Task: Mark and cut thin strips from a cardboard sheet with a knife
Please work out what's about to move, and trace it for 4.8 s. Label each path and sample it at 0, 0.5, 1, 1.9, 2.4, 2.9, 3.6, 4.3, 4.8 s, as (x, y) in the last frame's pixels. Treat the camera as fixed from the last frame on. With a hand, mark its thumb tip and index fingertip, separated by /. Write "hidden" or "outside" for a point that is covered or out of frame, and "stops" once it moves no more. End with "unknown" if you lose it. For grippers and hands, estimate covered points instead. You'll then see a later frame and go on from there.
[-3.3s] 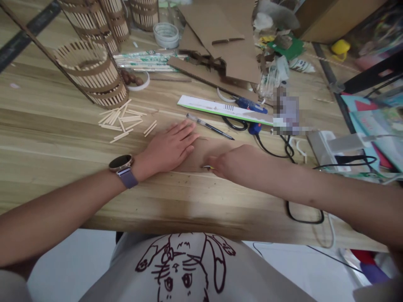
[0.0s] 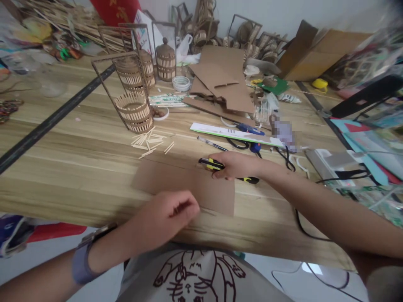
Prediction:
yellow and black utility knife: (220, 168) (215, 172) (212, 176) (217, 180) (230, 184) (259, 188) (217, 176) (221, 181) (239, 187)
left hand: (197, 205)/(192, 217) (204, 155)/(203, 141) (207, 159)/(206, 143) (208, 164)/(207, 146) stops
right hand: (214, 177)/(210, 172) (215, 176)/(216, 175) (220, 176)/(215, 175) (233, 180)/(221, 178) (243, 182)/(232, 182) (273, 188)/(263, 188) (222, 177)/(222, 179) (232, 179)/(224, 179) (258, 185)/(243, 184)

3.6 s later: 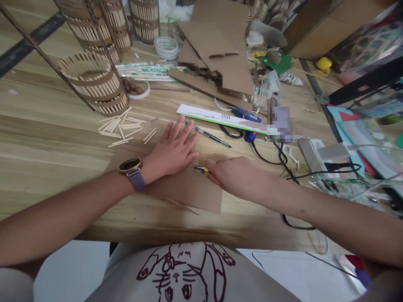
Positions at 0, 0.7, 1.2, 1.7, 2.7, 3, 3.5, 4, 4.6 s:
yellow and black utility knife: (205, 169) (210, 173) (229, 179) (236, 171) (241, 173) (242, 174) (239, 153) (255, 165) (255, 165)
rectangular cardboard sheet: (175, 183) (174, 182) (174, 182) (175, 182) (174, 182) (174, 181) (174, 181) (175, 167) (177, 186)
left hand: (195, 154)/(198, 135) (195, 152)/(197, 135) (194, 152)/(197, 135) (195, 152)/(198, 134) (194, 151)/(197, 134) (194, 150)/(197, 134) (167, 184)/(173, 154) (163, 169)/(166, 164) (164, 207)/(167, 205)
right hand: (211, 171)/(211, 172) (222, 173)/(214, 171) (249, 178)/(233, 176) (231, 175)/(238, 174) unknown

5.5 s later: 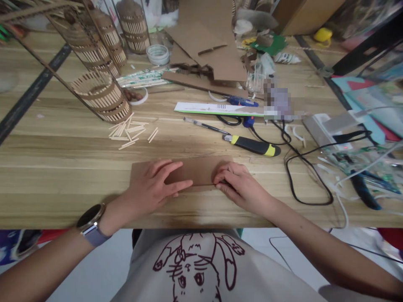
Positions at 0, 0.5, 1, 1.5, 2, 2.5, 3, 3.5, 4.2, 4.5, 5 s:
yellow and black utility knife: (254, 146) (250, 143) (264, 155) (257, 173) (262, 180) (262, 185) (258, 180) (254, 173) (259, 180) (257, 170) (258, 174)
rectangular cardboard sheet: (184, 174) (186, 174) (185, 174) (186, 174) (185, 173) (186, 174) (185, 174) (182, 165) stops
left hand: (174, 187)/(188, 180) (176, 189)/(190, 185) (174, 187)/(190, 185) (175, 188)/(190, 185) (173, 187)/(190, 185) (168, 185)/(192, 187) (168, 185)/(191, 187) (164, 175)/(189, 177) (169, 177)/(190, 177) (178, 180)/(195, 175) (178, 180)/(195, 175)
right hand: (217, 183)/(216, 185) (255, 150)/(251, 138) (272, 152)/(259, 157) (259, 171)/(253, 178) (263, 178)/(264, 190) (270, 183)/(253, 174) (260, 188)/(248, 170) (258, 181)/(244, 165) (263, 189)/(251, 171) (260, 177)/(250, 161) (262, 184)/(253, 167)

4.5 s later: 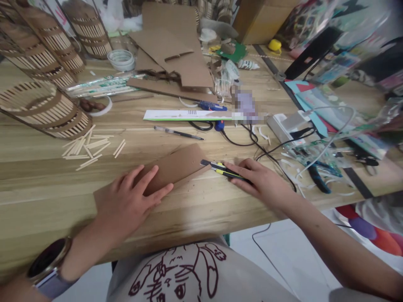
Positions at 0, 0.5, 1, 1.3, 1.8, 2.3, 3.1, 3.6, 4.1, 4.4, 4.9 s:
yellow and black utility knife: (229, 173) (231, 178) (224, 191) (219, 181) (215, 179) (209, 185) (205, 195) (200, 191) (201, 191) (198, 189) (198, 196)
rectangular cardboard sheet: (157, 178) (157, 177) (158, 179) (159, 182) (161, 182) (160, 181) (160, 180) (150, 192) (148, 195) stops
left hand: (153, 194)/(170, 186) (153, 195)/(171, 186) (154, 196)/(172, 186) (156, 208)/(170, 192) (159, 214)/(168, 198) (156, 213)/(168, 196) (159, 211)/(170, 193) (169, 199)/(175, 187) (171, 200)/(189, 171) (174, 184)/(189, 172) (175, 182)/(189, 172)
right hand: (233, 180)/(224, 164) (235, 186)/(227, 169) (225, 198)/(219, 178) (217, 186)/(213, 169) (215, 187)/(211, 171) (211, 195)/(207, 178) (203, 203)/(201, 184) (202, 202)/(201, 183) (201, 201)/(199, 181) (201, 201)/(198, 182) (200, 210)/(196, 189)

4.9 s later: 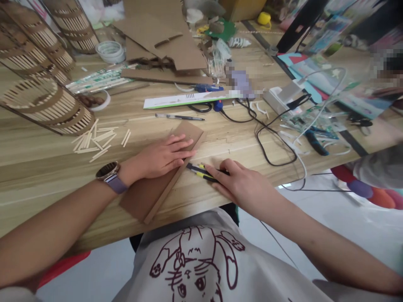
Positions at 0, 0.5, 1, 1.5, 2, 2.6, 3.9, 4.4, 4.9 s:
yellow and black utility knife: (207, 173) (194, 193) (183, 203) (180, 212) (174, 214) (174, 230) (228, 130) (232, 130) (232, 130)
rectangular cardboard sheet: (160, 179) (159, 179) (162, 179) (163, 178) (165, 176) (165, 176) (174, 156) (194, 170) (182, 167)
left hand: (184, 162)/(195, 153) (185, 162)/(195, 153) (185, 166)/(194, 153) (185, 166)/(195, 154) (186, 167)/(195, 155) (185, 166)/(195, 155) (178, 177)/(166, 161) (178, 189)/(186, 176) (168, 154)/(177, 152)
right hand: (210, 184)/(204, 167) (203, 200)/(194, 182) (195, 211)/(184, 195) (190, 217)/(179, 204) (187, 217)/(174, 206) (186, 226)/(172, 220) (230, 137)/(230, 125) stops

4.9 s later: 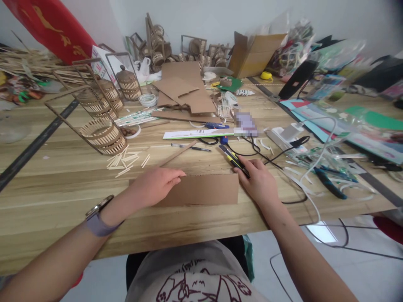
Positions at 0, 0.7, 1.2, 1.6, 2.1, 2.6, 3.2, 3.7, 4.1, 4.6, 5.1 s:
yellow and black utility knife: (236, 162) (235, 162) (234, 162) (235, 162) (235, 162) (236, 161) (237, 162) (235, 162) (242, 168) stops
rectangular cardboard sheet: (188, 190) (188, 194) (190, 198) (190, 204) (191, 203) (189, 187) (166, 227) (182, 197) (193, 199) (194, 183) (194, 182)
thin cardboard strip: (169, 159) (169, 159) (169, 159) (169, 159) (169, 159) (169, 159) (169, 159) (169, 159) (159, 165) (174, 154) (174, 154)
black and clear pen: (191, 148) (191, 148) (191, 148) (191, 148) (191, 148) (191, 148) (191, 148) (191, 148) (186, 146) (219, 145) (227, 135)
left hand: (177, 177)/(185, 177) (179, 179)/(187, 180) (180, 180)/(189, 182) (182, 186)/(190, 186) (183, 186)/(188, 186) (180, 176)/(184, 182) (203, 200)/(201, 212) (182, 236)/(189, 199) (180, 221)/(193, 205) (184, 200)/(198, 185) (191, 201)/(193, 174)
right hand: (236, 168)/(237, 158) (236, 168)/(237, 157) (235, 168)/(237, 158) (235, 168)/(237, 159) (235, 168)/(237, 159) (237, 168)/(237, 158) (236, 168)/(237, 159) (231, 165)/(232, 156) (200, 151)/(195, 151) (226, 150)/(235, 155) (216, 126)/(211, 127)

